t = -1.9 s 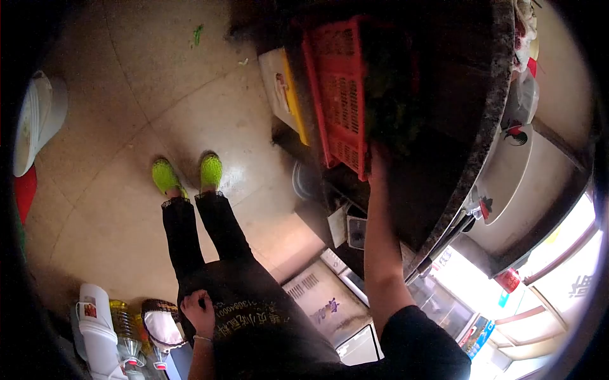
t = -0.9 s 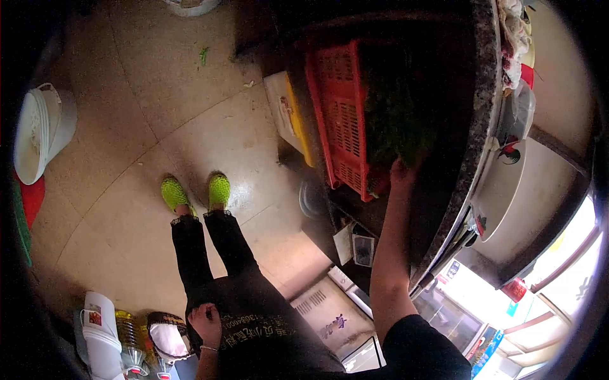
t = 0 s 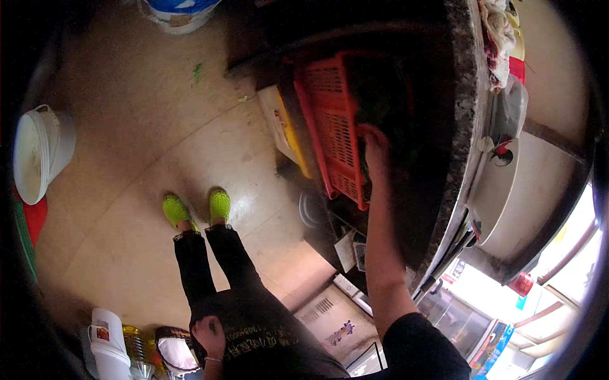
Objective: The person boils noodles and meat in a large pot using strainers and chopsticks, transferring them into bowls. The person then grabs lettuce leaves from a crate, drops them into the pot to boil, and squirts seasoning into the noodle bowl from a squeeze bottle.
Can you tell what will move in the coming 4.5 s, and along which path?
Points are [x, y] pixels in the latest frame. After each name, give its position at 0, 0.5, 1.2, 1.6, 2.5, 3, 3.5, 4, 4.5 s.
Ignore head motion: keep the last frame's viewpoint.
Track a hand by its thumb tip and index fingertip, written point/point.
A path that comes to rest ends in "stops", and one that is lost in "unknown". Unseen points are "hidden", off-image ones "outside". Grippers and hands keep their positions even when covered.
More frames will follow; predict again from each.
left hand: [216, 321]/[214, 319] [215, 324]/[214, 321] [216, 326]/[216, 323] [217, 330]/[216, 328] [212, 334]/[211, 332] [215, 338]/[214, 337] [214, 334]/[213, 333] stops
right hand: [364, 136]/[366, 127] [356, 114]/[369, 101] [404, 154]/[398, 145] [400, 165]/[391, 159] [383, 152]/[385, 145] [352, 105]/[355, 103] [400, 147]/[393, 144] [350, 82]/[346, 79] [388, 90]/[385, 88]

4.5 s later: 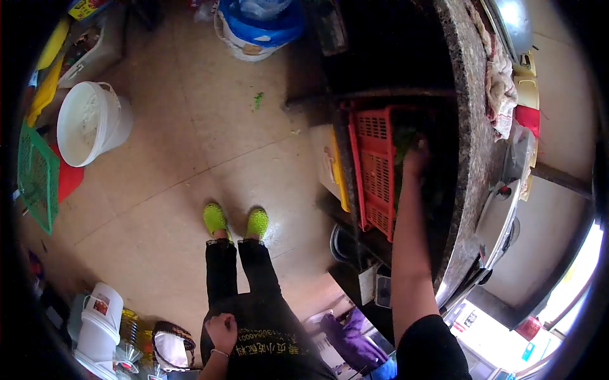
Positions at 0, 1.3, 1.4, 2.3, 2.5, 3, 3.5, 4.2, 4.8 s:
green lettuce leaves: [407, 142] outside outside [530, 362] [526, 357] stops
left hand: [232, 320]/[231, 319] [221, 332]/[217, 324] [219, 334]/[215, 326] [498, 348]/[500, 340] [497, 341]/[498, 334] [500, 337]/[498, 332] [499, 336]/[500, 331] [500, 341]/[500, 339] [501, 341]/[502, 336]
right hand: [423, 136]/[421, 134] [420, 364]/[416, 335] [446, 374]/[444, 352] [501, 348]/[504, 339] [497, 344]/[499, 336] [494, 344]/[499, 341] [501, 342]/[497, 339] [498, 344]/[495, 340] [496, 341]/[498, 336]

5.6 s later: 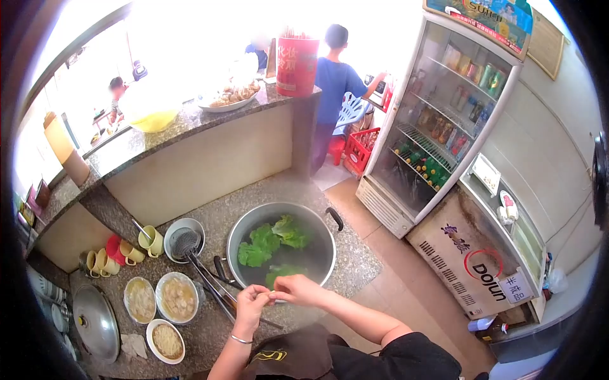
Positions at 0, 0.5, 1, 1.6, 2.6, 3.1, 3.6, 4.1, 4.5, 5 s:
wire strainer with wooden handle: [211, 280] [211, 280] [211, 280] [231, 296] [264, 303] [280, 284] [262, 295] [246, 298] [201, 271] [219, 286]
steel pot lid with yellow knob: [96, 323] [96, 323] [96, 323] [96, 323] [96, 323] [96, 323] [96, 323] [83, 309] [74, 304] [173, 271]
left hand: [270, 292]/[268, 291] [276, 298]/[274, 294] [271, 309]/[263, 294] outside outside [127, 369]/[124, 369] [74, 311]/[68, 305] [76, 309]/[73, 304] [63, 299]/[60, 294] [155, 254]/[157, 242]
right hand: [274, 294]/[277, 288] [276, 287]/[277, 300] [296, 300]/[294, 296] [259, 347]/[248, 335] [263, 337]/[264, 338] [271, 324]/[272, 327] [240, 333]/[244, 333] [211, 334]/[220, 332] [183, 305]/[191, 293] [263, 317]/[265, 307]

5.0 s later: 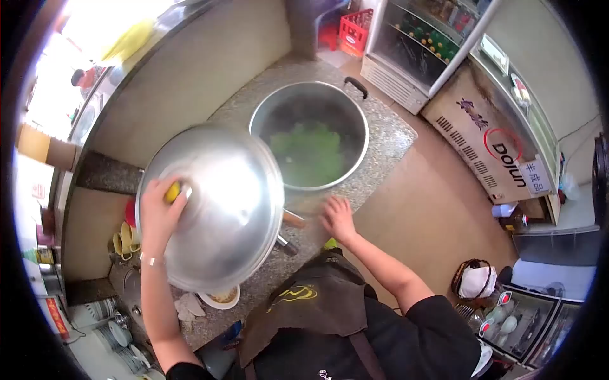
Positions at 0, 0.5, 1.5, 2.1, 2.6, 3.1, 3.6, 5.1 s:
steel pot lid with yellow knob: [209, 207] [316, 132] [325, 146] stops
long dark chopsticks: [296, 220] [296, 220] [296, 220] [308, 227] [231, 323] [250, 333] [265, 318] [269, 284]
portion of yellow noodles: [222, 295] [222, 295] [222, 295] [222, 295] [222, 295] [222, 295] [222, 295] [232, 312]
left hand: [182, 196]/[179, 180] [327, 110]/[328, 101] [232, 327]/[226, 322] [217, 344]/[213, 338] [201, 342]/[208, 340] [234, 367]/[242, 356] [224, 351]/[227, 347] [267, 372]/[269, 368]
right hand: [322, 221]/[321, 209] [345, 217]/[341, 208] [278, 236]/[275, 221] [320, 282]/[323, 278] [238, 377]/[233, 356] [199, 367]/[208, 367] [218, 350]/[222, 351] [236, 327]/[238, 326]

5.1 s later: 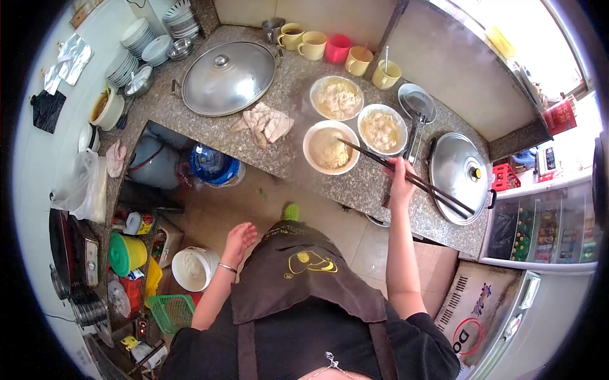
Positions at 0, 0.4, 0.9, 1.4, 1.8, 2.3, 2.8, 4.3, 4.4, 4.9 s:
long dark chopsticks: [404, 176] [387, 183] [376, 184] [398, 166] [377, 184] [376, 176] [404, 147] [402, 171] [406, 172] [420, 212]
portion of yellow noodles: [330, 149] [329, 142] [332, 147] [329, 142] [331, 145] [334, 143] [342, 116] [329, 141] [336, 141] [336, 141]
left hand: [247, 225]/[250, 224] [244, 221]/[247, 221] [233, 209]/[236, 209] [237, 197]/[239, 198] [232, 203]/[235, 204] [231, 207]/[234, 208] [233, 203]/[236, 205] [239, 199]/[242, 200] [240, 195]/[242, 196] [236, 181]/[239, 182]
right hand: [400, 160]/[391, 161] [377, 171]/[373, 173] [389, 182]/[383, 182] [392, 150]/[385, 151] [384, 176]/[376, 176] [392, 179]/[385, 177] [429, 156]/[420, 152] [391, 153]/[383, 159] [396, 157]/[388, 161] [436, 221]/[428, 214]

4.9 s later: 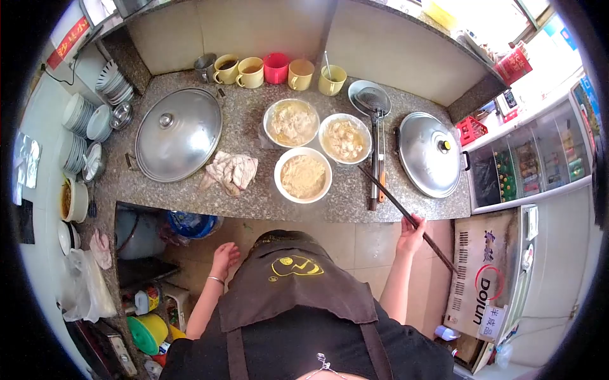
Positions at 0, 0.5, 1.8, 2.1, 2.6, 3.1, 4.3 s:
long dark chopsticks: [409, 218] [377, 173] [363, 123] [376, 113] [391, 82] [421, 71] [362, 209]
small bunch of noodle strands: hidden hidden [308, 107] [306, 92] [308, 69] [335, 49] [311, 173]
left hand: [232, 245]/[234, 245] [225, 253]/[227, 252] [244, 247]/[247, 247] [242, 249]/[245, 249] [237, 254]/[240, 253] [235, 260]/[237, 258] [228, 261]/[229, 260]
right hand: [426, 221]/[416, 217] [375, 161]/[366, 164] [373, 118]/[367, 120] [387, 109]/[381, 110] [416, 84]/[408, 87] [457, 95]/[452, 96] [372, 203]/[364, 204]

